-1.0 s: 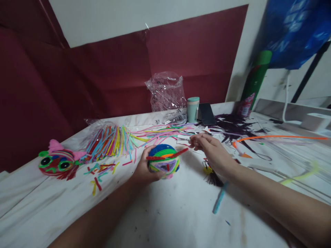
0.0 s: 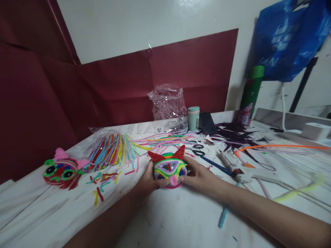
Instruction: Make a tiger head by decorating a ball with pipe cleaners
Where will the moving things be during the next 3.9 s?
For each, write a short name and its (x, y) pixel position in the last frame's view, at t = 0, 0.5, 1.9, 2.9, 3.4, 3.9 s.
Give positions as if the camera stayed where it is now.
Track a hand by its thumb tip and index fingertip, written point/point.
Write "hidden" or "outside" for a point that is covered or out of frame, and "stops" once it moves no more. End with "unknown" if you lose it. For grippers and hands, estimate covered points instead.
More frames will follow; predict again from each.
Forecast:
multicolored pipe-cleaner tiger head with red ears: (169, 170) (169, 171) (168, 175) (169, 175) (170, 177) (169, 178)
left hand: (169, 183)/(164, 156) (166, 177)/(164, 157) (169, 182)/(164, 159) (175, 194)/(166, 161) (176, 195)/(168, 162) (177, 196)/(170, 163)
right hand: (177, 178)/(174, 159) (177, 179)/(174, 161) (178, 190)/(173, 166) (183, 191)/(174, 184) (182, 191)/(174, 187) (179, 190)/(173, 188)

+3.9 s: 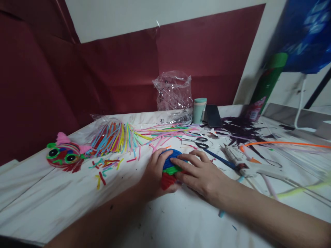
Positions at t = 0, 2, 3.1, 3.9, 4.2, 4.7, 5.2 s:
multicolored pipe-cleaner tiger head with red ears: (171, 167) hidden (172, 157) (174, 155) (173, 156) (173, 156) (173, 158)
right hand: (182, 180)/(175, 177) (192, 150)/(188, 148) (180, 166)/(177, 150) (181, 161)/(179, 148) (181, 161)/(179, 148) (181, 162)/(178, 149) (180, 167)/(177, 152)

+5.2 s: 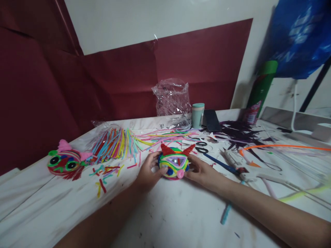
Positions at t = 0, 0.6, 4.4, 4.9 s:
multicolored pipe-cleaner tiger head with red ears: (174, 164) (173, 162) (172, 153) (173, 154)
left hand: (167, 167)/(161, 152) (172, 175)/(162, 151) unknown
right hand: (181, 173)/(177, 157) (181, 170)/(177, 157) (257, 132)/(252, 130) (185, 146)/(182, 147)

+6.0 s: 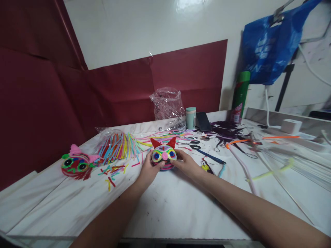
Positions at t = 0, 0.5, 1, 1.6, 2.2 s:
left hand: (164, 162)/(156, 150) (164, 163)/(156, 151) (165, 164)/(155, 151) (168, 170)/(155, 150) (168, 171)/(155, 149)

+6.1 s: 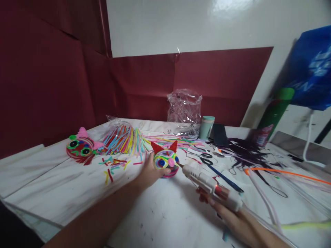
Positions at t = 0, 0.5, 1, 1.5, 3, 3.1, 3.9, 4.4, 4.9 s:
white hot glue gun: (209, 185) (211, 186) (209, 187) (208, 189) stops
right hand: (207, 198)/(200, 194) (210, 199)/(202, 197) (208, 199)/(201, 199) (209, 201)/(206, 205) (205, 200)/(204, 203) stops

